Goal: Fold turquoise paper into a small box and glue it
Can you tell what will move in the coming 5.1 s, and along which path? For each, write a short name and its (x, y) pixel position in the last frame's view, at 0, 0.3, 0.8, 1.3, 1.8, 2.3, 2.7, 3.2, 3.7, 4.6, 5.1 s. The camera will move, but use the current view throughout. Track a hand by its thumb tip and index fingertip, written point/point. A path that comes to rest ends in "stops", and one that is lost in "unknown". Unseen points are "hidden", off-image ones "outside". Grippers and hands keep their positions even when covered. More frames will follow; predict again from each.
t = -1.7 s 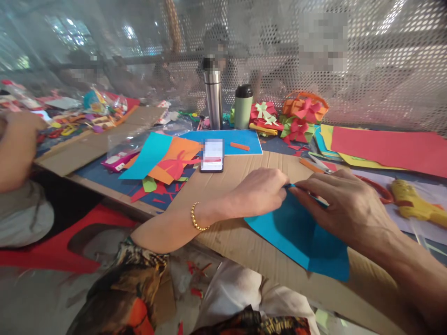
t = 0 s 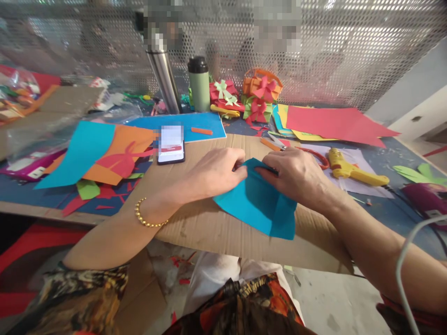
folded turquoise paper: (260, 200) (261, 187) (263, 172) (277, 174) (291, 169) (285, 181) (283, 181) (278, 182) (279, 184) (280, 189) (281, 189)
left hand: (239, 166)/(228, 172) (241, 143)/(236, 156) (235, 157)/(237, 144) (252, 136)/(256, 145) (271, 140)/(279, 146) (272, 129)/(288, 131) (267, 129)/(281, 136) (265, 135)/(274, 144) (267, 131)/(275, 142) (285, 136)/(289, 142) (284, 137)/(286, 147)
right hand: (253, 164)/(269, 175) (258, 151)/(276, 164) (265, 151)/(258, 154) (275, 137)/(275, 150) (296, 137)/(292, 153) (289, 140)/(285, 159) (286, 141)/(282, 158) (280, 144)/(279, 159) (285, 144)/(282, 159) (284, 145)/(282, 161) (283, 144)/(279, 158)

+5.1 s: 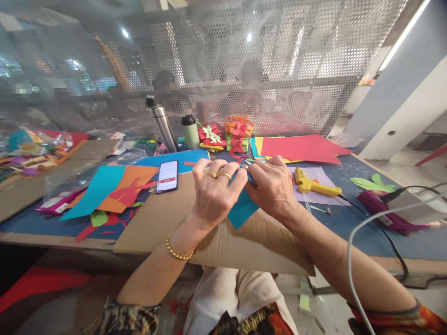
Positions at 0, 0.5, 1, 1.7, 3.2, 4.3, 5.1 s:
folded turquoise paper: (243, 204) (243, 207) (241, 201) (239, 200) (240, 201) (242, 204) (236, 174)
left hand: (233, 167)/(239, 173) (233, 169)/(237, 179) (228, 165)/(234, 165) (226, 165)/(230, 166) (228, 169)/(232, 178) (231, 169)/(239, 172) (255, 177)/(246, 194)
right hand: (243, 170)/(242, 180) (243, 170)/(241, 181) (240, 171)/(241, 182) (238, 172)/(241, 183) (242, 172)/(241, 184) (244, 172)/(241, 182) (252, 161)/(251, 177)

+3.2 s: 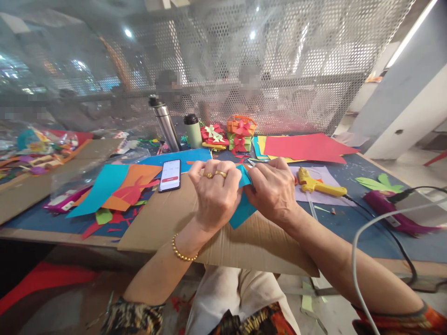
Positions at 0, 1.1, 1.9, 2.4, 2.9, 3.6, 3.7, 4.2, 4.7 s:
folded turquoise paper: (243, 200) (245, 203) (239, 173) (236, 178) (232, 179) (231, 180) (231, 180) (236, 179) (233, 200)
left hand: (231, 168)/(235, 177) (234, 167)/(243, 171) (259, 176)/(249, 193) (251, 166)/(241, 199) (240, 161)/(234, 197) (245, 167)/(234, 202) (245, 168)/(234, 203) (251, 176)/(241, 207) (182, 157)/(190, 156)
right hand: (245, 171)/(244, 183) (247, 171)/(244, 181) (255, 160)/(255, 176) (251, 164)/(250, 178) (248, 167)/(248, 181) (246, 167)/(246, 180) (245, 167)/(245, 180) (252, 165)/(250, 178) (242, 172)/(241, 180)

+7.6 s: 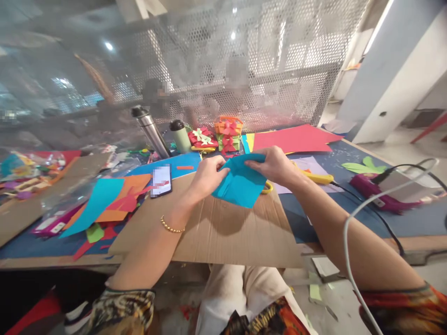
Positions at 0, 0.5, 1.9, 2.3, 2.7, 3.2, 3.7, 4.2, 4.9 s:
folded turquoise paper: (241, 180) (238, 186) (238, 170) (229, 172) (228, 177) (225, 180) (225, 180) (225, 189) (225, 186)
left hand: (222, 166)/(217, 169) (222, 165)/(209, 174) (217, 166)/(229, 152) (216, 160)/(222, 151) (219, 160)/(219, 155) (214, 159)/(218, 154) (214, 160)/(217, 159) (212, 159)/(217, 161) (212, 159)/(216, 163)
right hand: (240, 160)/(245, 165) (235, 163)/(239, 169) (230, 150)/(220, 151) (228, 173)/(218, 142) (232, 162)/(227, 159) (227, 169)/(219, 162) stops

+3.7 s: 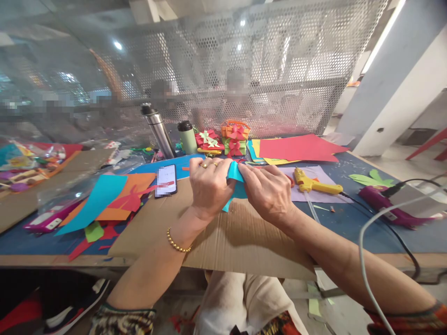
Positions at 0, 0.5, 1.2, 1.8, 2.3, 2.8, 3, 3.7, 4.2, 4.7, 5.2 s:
folded turquoise paper: (236, 184) (235, 193) (236, 191) (233, 191) (234, 190) (237, 187) (243, 193) (243, 202) stops
left hand: (226, 163)/(228, 163) (224, 162)/(228, 164) (223, 162)/(227, 167) (224, 160)/(226, 167) (220, 162)/(225, 164) (221, 163)/(225, 164) (229, 168)/(233, 164) (226, 174)/(229, 175) (225, 175)/(229, 176) (228, 173)/(230, 175) (232, 168)/(230, 172)
right hand: (241, 172)/(232, 166) (240, 174)/(229, 167) (239, 174)/(228, 165) (234, 174)/(229, 162) (242, 173)/(231, 163) (239, 168)/(238, 163) (247, 167)/(248, 177) (247, 167)/(250, 179) (245, 167)/(249, 180) (242, 168)/(248, 179) (247, 166)/(244, 176)

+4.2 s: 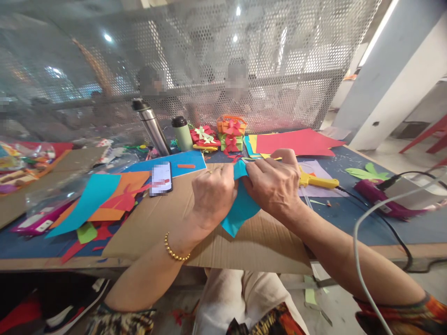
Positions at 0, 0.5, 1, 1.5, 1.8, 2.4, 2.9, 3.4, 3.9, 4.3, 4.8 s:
folded turquoise paper: (240, 200) (240, 202) (239, 200) (236, 196) (235, 193) (234, 194) (234, 198) (235, 200) (233, 200) (237, 192) (231, 177)
left hand: (221, 172)/(225, 172) (223, 169)/(226, 171) (228, 165)/(225, 168) (220, 164)/(225, 170) (218, 165)/(224, 167) (219, 163)/(226, 163) (217, 167)/(222, 174) (218, 167)/(225, 169) (220, 165)/(224, 170) (220, 168)/(228, 160) (208, 152)/(202, 165)
right hand: (240, 162)/(245, 176) (238, 164)/(244, 175) (242, 162)/(240, 172) (238, 165)/(237, 174) (237, 165)/(237, 173) (237, 166)/(236, 173) (238, 165)/(238, 175) (240, 165)/(238, 172) (235, 167)/(235, 174) (244, 158)/(242, 166) (271, 131)/(251, 124)

